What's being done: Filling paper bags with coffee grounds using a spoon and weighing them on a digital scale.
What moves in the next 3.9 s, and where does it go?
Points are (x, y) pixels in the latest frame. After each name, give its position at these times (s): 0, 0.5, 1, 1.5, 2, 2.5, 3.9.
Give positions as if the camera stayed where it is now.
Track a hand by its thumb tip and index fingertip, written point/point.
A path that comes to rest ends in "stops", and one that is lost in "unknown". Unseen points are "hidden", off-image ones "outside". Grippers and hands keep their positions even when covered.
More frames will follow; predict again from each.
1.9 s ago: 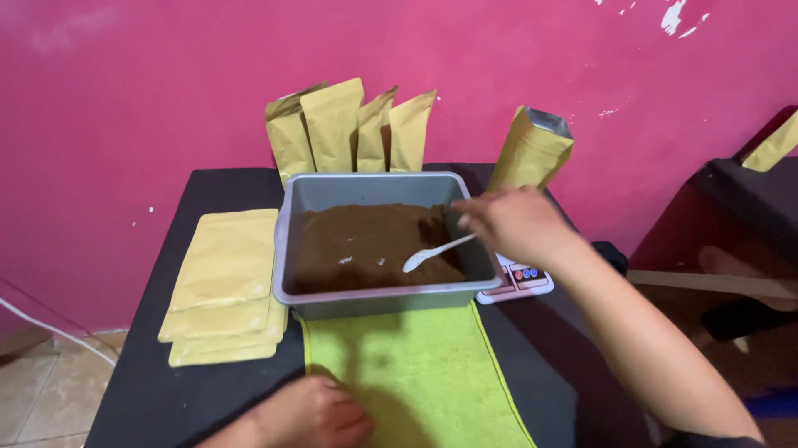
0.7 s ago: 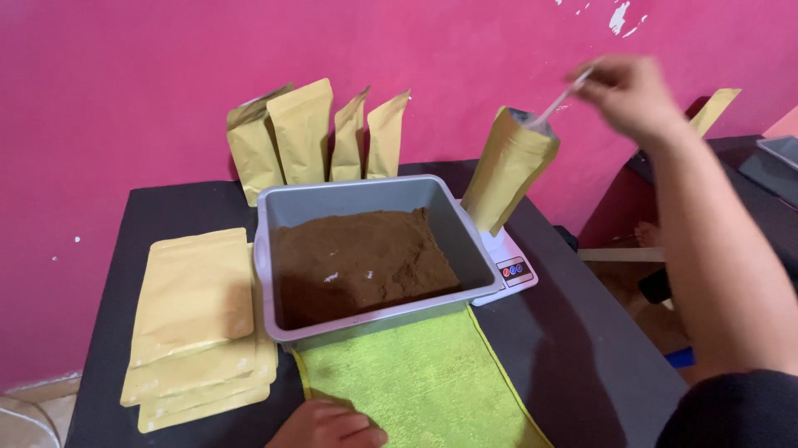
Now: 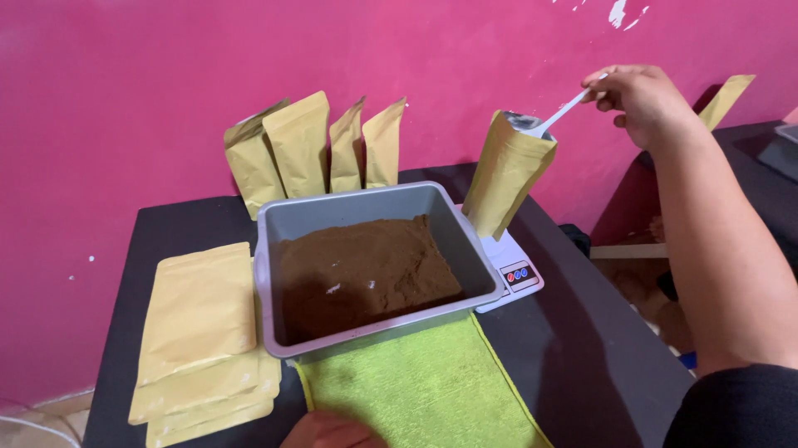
white plastic spoon: (557, 115) (562, 73) (558, 91) (555, 113) (550, 116) (546, 119) hidden
left hand: (384, 447)/outside outside outside outside outside outside outside
right hand: (597, 83)/(583, 89) (613, 46)/(603, 44) (580, 67)/(559, 74) (587, 85)/(573, 89) unknown

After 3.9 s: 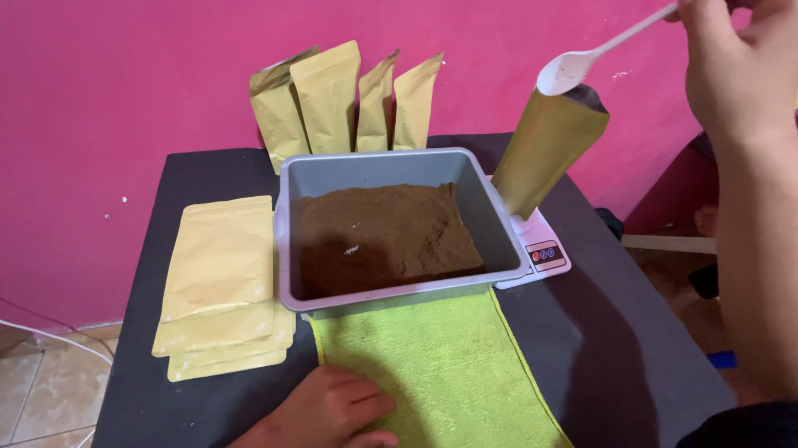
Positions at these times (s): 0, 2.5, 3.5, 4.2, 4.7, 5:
white plastic spoon: hidden (463, 228) (480, 232) (648, 74) (447, 225) (447, 225)

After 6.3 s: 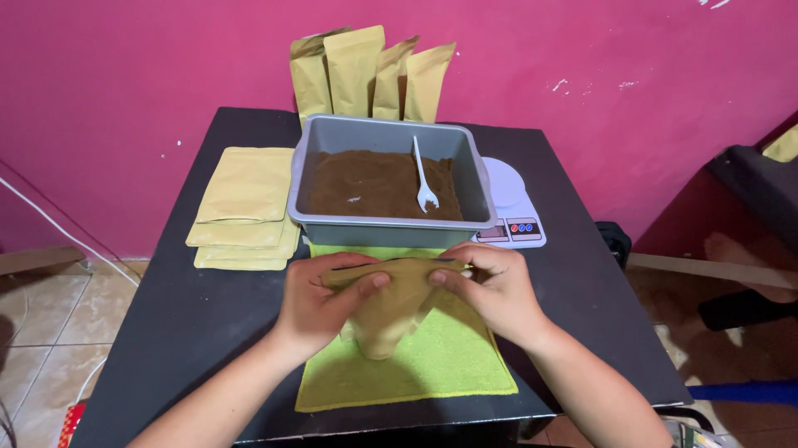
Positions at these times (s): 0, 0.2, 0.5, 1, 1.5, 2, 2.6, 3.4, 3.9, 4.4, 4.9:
kraft paper pouch with foil lining: (393, 302) (392, 302) (395, 304) (388, 304) (387, 309) (381, 313) (389, 312) (439, 246) (469, 165) (424, 304) (476, 96)
left hand: (389, 278)/(386, 270) (382, 273)/(378, 265) (398, 275)/(390, 262) (401, 272)/(379, 234) (390, 273)/(364, 244) (369, 278)/(339, 238) (357, 287)/(337, 269) (423, 226)/(381, 155) (437, 262)/(426, 197) (409, 309)/(404, 224) (468, 227)/(444, 158)
right hand: (433, 276)/(435, 271) (437, 273)/(442, 276) (419, 274)/(423, 266) (404, 269)/(410, 264) (403, 274)/(403, 270) (392, 271)/(396, 272) (439, 280)/(447, 280) (478, 221)/(478, 179) (442, 254)/(452, 221) (466, 304)/(458, 219) (471, 238)/(483, 152)

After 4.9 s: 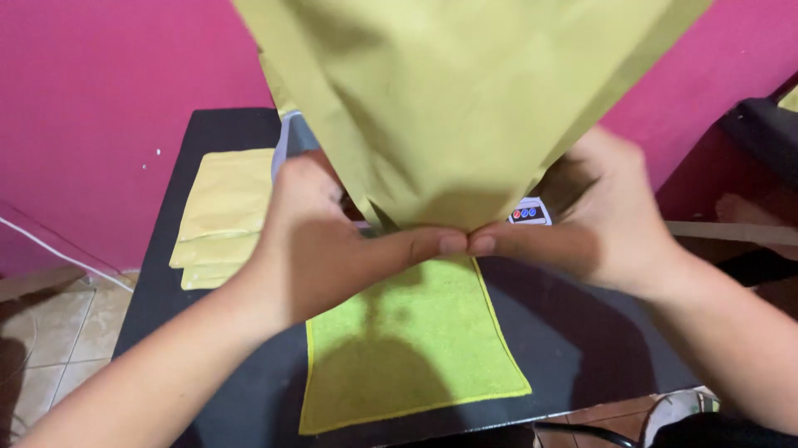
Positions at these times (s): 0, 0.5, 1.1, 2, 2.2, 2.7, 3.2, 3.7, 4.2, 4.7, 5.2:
kraft paper pouch with foil lining: (461, 100) (420, 320) (409, 321) (409, 321) (391, 293) (442, 122) (406, 271) (527, 64) (448, 76) stops
left hand: (465, 250)/(432, 168) (417, 363)/(402, 298) (423, 311)/(419, 220) (396, 275)/(372, 153) (377, 332)/(355, 231) (413, 260)/(394, 180) (332, 313)/(346, 233) (357, 332)/(374, 303) (359, 314)/(372, 299) (364, 340)/(371, 299) (330, 291)/(318, 291)
right hand: (470, 255)/(477, 156) (413, 358)/(418, 291) (482, 304)/(466, 194) (490, 265)/(485, 143) (420, 332)/(420, 246) (467, 246)/(465, 152) (427, 235)/(411, 224) outside (473, 22)/(466, 19) (466, 267)/(475, 271) (551, 264)/(528, 247)

